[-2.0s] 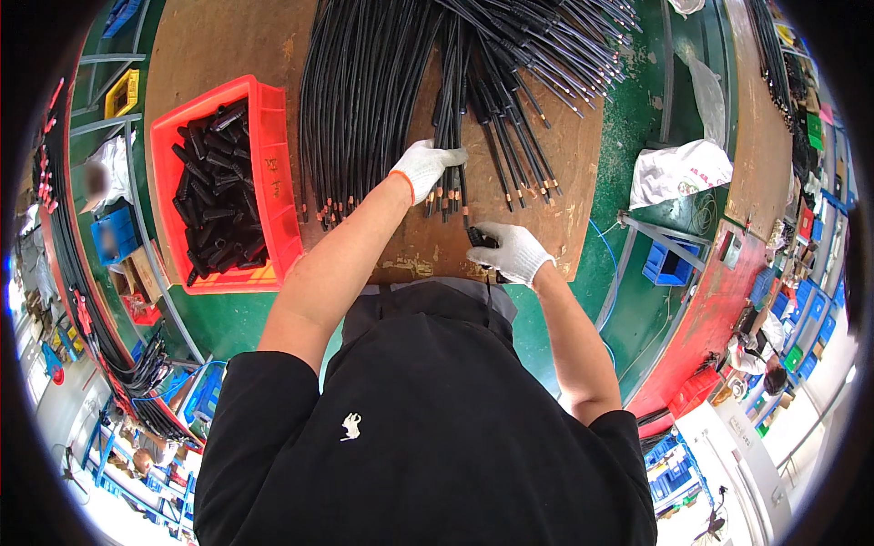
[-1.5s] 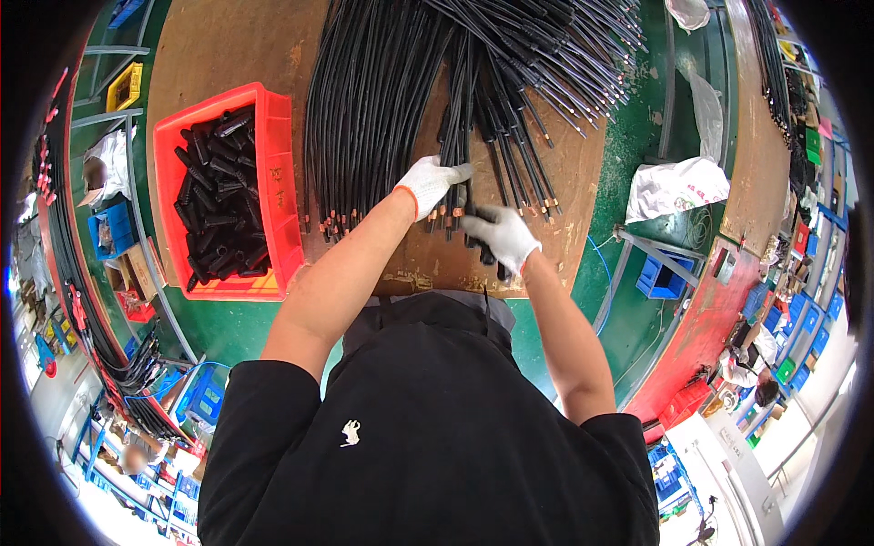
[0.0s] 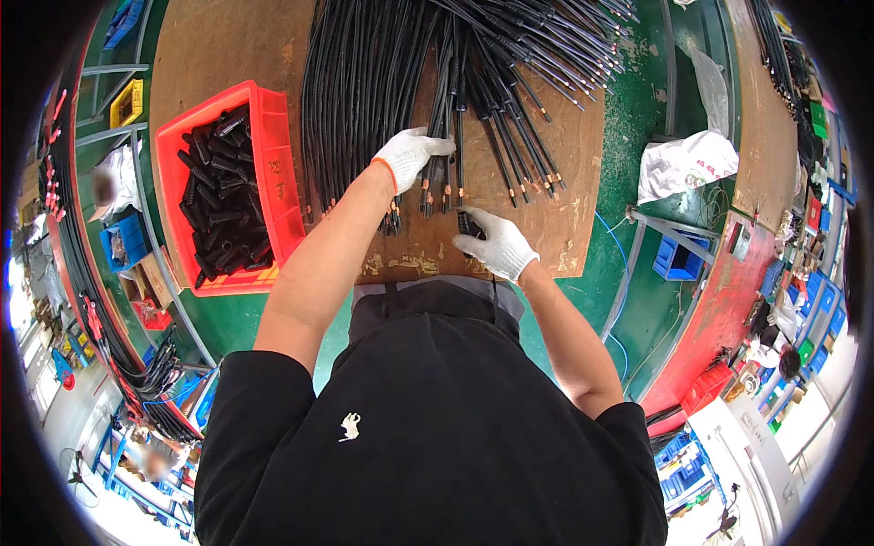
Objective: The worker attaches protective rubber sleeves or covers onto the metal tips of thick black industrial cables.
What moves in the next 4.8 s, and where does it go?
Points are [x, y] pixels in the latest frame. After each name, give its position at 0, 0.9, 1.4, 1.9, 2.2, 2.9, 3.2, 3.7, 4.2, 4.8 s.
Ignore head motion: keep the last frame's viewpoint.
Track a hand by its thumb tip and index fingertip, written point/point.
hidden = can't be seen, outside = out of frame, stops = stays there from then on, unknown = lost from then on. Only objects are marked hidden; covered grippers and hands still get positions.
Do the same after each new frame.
handful of black rubber sleeves: [470, 227] [474, 114] [464, 162] [494, 201] [480, 223] [464, 106] [463, 75] hidden hidden hidden
bunch of black copper-tipped cables: [440, 150] [420, 145] [446, 142] [449, 150] [445, 150] [418, 139] [407, 140] [416, 140] [428, 145] [437, 133]
left hand: [449, 143]/[442, 137] [430, 134]/[429, 143] [454, 131]/[461, 141] [454, 142]/[442, 140] [462, 142]/[457, 144] [434, 129]/[433, 142] [424, 130]/[424, 147] [428, 142]/[428, 154] [430, 140]/[425, 146] [456, 136]/[452, 137]
right hand: [456, 239]/[465, 209] [451, 102]/[462, 98] [475, 132]/[467, 132] [480, 204]/[483, 188] [465, 227]/[473, 208] [444, 101]/[462, 95] [448, 80]/[452, 77] [437, 150]/[438, 131] [438, 143]/[439, 131] [400, 120]/[396, 100]

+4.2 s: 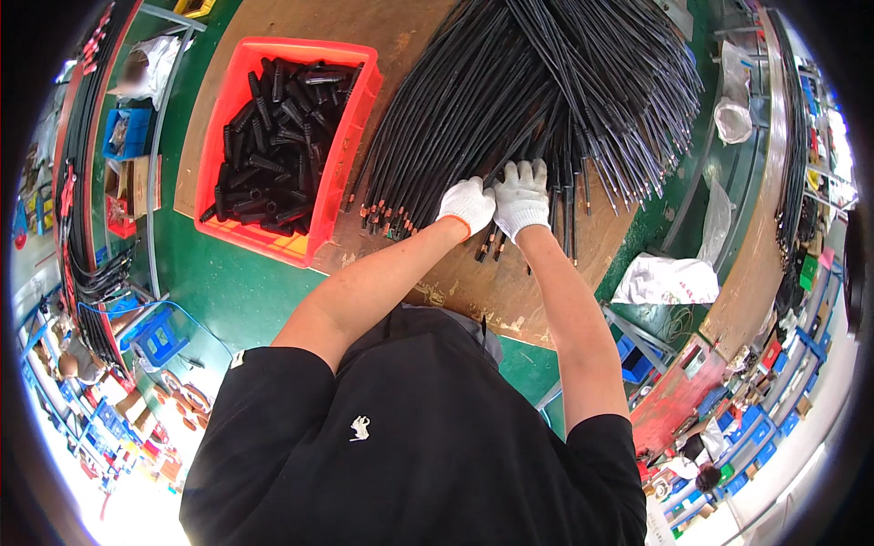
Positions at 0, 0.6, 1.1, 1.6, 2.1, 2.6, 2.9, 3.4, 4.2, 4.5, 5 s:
handful of black rubber sleeves: hidden hidden hidden hidden hidden [299, 134] [305, 130] [377, 118] [530, 248] [525, 229] [542, 265]
bunch of black copper-tipped cables: [481, 191] [491, 184] [497, 185] [503, 187] [502, 185] [509, 189] [508, 191] [477, 183] [502, 202] [507, 206] [505, 210]
left hand: [487, 188]/[476, 191] [507, 194]/[500, 193] [492, 188]/[501, 189] [504, 197]/[501, 197] [499, 198]/[499, 197] [509, 202]/[509, 196] [506, 201]/[506, 197] [483, 192]/[484, 191] [515, 200]/[508, 208] [519, 195]/[515, 212] [518, 204]/[513, 207]
right hand: [493, 194]/[496, 183] [483, 164]/[489, 145] [292, 150]/[317, 84] [322, 98]/[275, 92] [306, 116]/[279, 112] [306, 136]/[290, 124] [305, 139]/[298, 129] [368, 150]/[365, 113] [531, 232]/[532, 227] [526, 216]/[526, 215] [532, 260]/[535, 252]

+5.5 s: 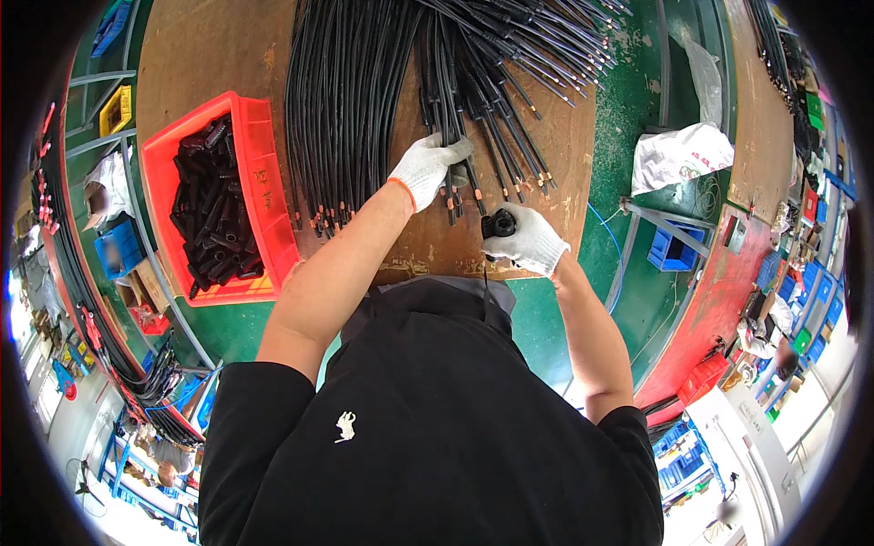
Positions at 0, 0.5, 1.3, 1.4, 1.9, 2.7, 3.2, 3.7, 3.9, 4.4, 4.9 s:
handful of black rubber sleeves: [500, 227] [500, 232] [480, 91] [477, 95] [484, 151] [517, 208] [522, 229] [515, 187] [498, 134] [474, 138] [456, 179]
bunch of black copper-tipped cables: [451, 157] [448, 155] [417, 141] [418, 140] [433, 143] [456, 138] [463, 139] [478, 134] [457, 140] [440, 134] [440, 134]
bunch of black copper-tipped cables: hidden hidden hidden hidden hidden hidden hidden hidden hidden [363, 140] [395, 136]
left hand: [466, 143]/[464, 149] [465, 145]/[463, 150] [431, 128]/[437, 145] [431, 123]/[438, 142] [454, 128]/[456, 135] [477, 123]/[472, 139] [478, 123]/[476, 138] [498, 127]/[493, 143] [463, 138]/[456, 148] [393, 149]/[360, 137] [412, 147]/[380, 136]
right hand: [485, 247]/[489, 230] [486, 243]/[484, 230] [454, 74]/[459, 80] [458, 74]/[458, 78] [480, 129]/[480, 123] [501, 228]/[506, 205] [510, 248]/[515, 223] [500, 191]/[503, 174] [480, 131]/[486, 115] [449, 121]/[459, 124] [423, 191]/[445, 179]

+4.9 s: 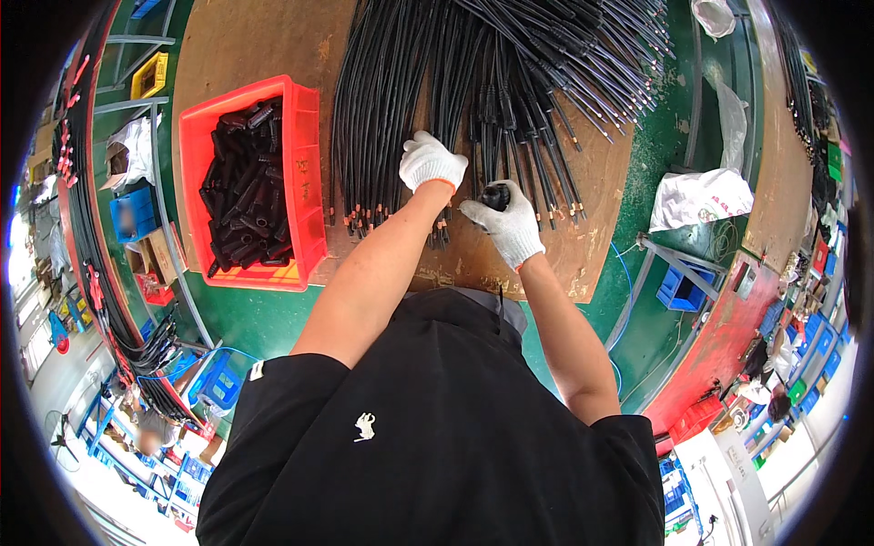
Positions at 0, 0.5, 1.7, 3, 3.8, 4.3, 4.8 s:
handful of black rubber sleeves: [496, 199] [476, 194] [459, 232] [456, 163] [462, 199] [467, 243] [465, 177]
bunch of black copper-tipped cables: [438, 147] [429, 146] [425, 163] [414, 160] [422, 166] [433, 166] [430, 169]
left hand: [454, 161]/[423, 146] [441, 157]/[420, 143] [440, 161]/[444, 160] [431, 152]/[433, 153] [440, 161]/[445, 162] [451, 166]/[439, 148] [445, 159]/[440, 151]
right hand: [463, 206]/[484, 197] [466, 204]/[467, 181] [446, 245]/[455, 223] [440, 164]/[447, 164] [452, 189]/[460, 177] [451, 252]/[455, 230] [455, 176]/[463, 165]

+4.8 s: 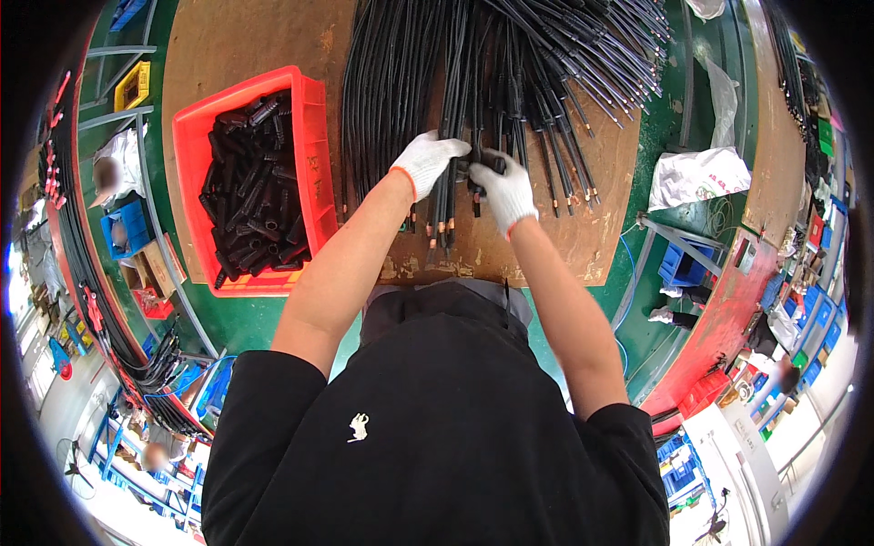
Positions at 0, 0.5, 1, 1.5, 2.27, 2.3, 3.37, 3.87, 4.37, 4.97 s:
handful of black rubber sleeves: [485, 167] [500, 173] [475, 245] [475, 262] hidden hidden hidden hidden hidden hidden
handful of black rubber sleeves: hidden hidden hidden hidden hidden hidden hidden [286, 189] [279, 183] [455, 164]
bunch of black copper-tipped cables: [447, 158] [436, 160] [448, 161] [451, 159] [442, 158] [449, 151] hidden hidden hidden [460, 138]
left hand: [463, 148]/[455, 140] [456, 150]/[457, 147] [467, 157]/[445, 137] [467, 155]/[456, 136] [460, 154]/[456, 148] [460, 152]/[452, 146] [479, 143]/[490, 143] [477, 146]/[478, 146] [474, 128]/[485, 132] [456, 136]/[457, 135]
right hand: [475, 165]/[481, 154] [490, 152]/[491, 151] [459, 258]/[464, 234] [463, 268]/[464, 247] [486, 103]/[498, 98] [486, 92]/[497, 87] [264, 191]/[281, 136] [296, 212]/[282, 179] [278, 201]/[267, 184] [443, 174]/[426, 134]

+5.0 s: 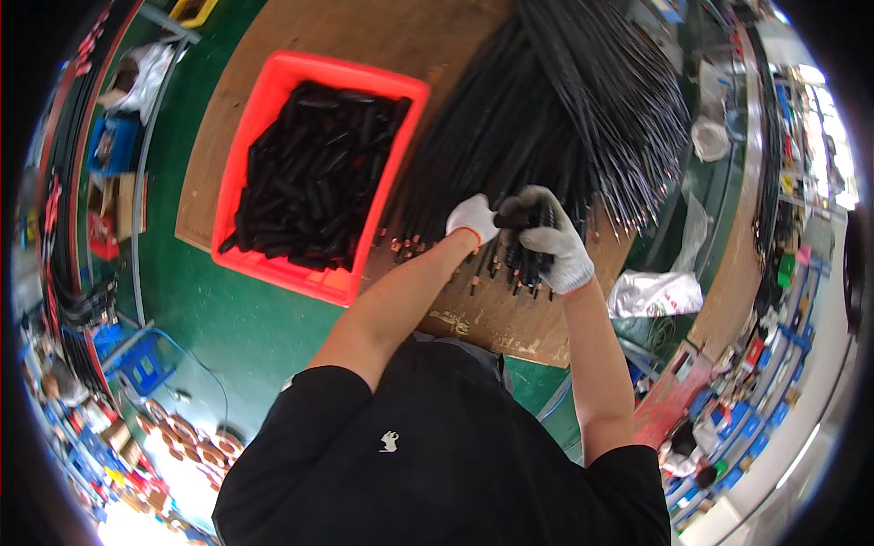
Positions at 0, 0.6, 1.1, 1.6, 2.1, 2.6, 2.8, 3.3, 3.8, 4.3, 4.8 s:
handful of black rubber sleeves: [527, 232] [534, 245] [536, 259] [521, 258] [538, 297] [543, 343] [544, 343] [542, 335] [545, 291] [546, 214] [543, 242]
bunch of black copper-tipped cables: [489, 207] [498, 224] [506, 233] [499, 232] [501, 231] [506, 239] [506, 239] [511, 241] [506, 238] [510, 232] [505, 231]
left hand: [488, 205]/[485, 204] [517, 224]/[517, 216] [528, 233]/[521, 219] [513, 226]/[515, 228] [521, 230]/[520, 228] [527, 228]/[525, 228] [527, 229]/[524, 229] [531, 236]/[528, 228] [524, 231]/[517, 228] [534, 219]/[529, 224] [521, 224]/[521, 227]
right hand: [516, 237]/[509, 199] [541, 226]/[535, 203] [535, 236]/[532, 222] [518, 242]/[513, 232] [533, 283]/[528, 271] [535, 340]/[529, 329] [536, 342]/[529, 330] [533, 324]/[524, 318] [535, 272]/[527, 265] [545, 195]/[546, 186] [540, 224]/[533, 217]

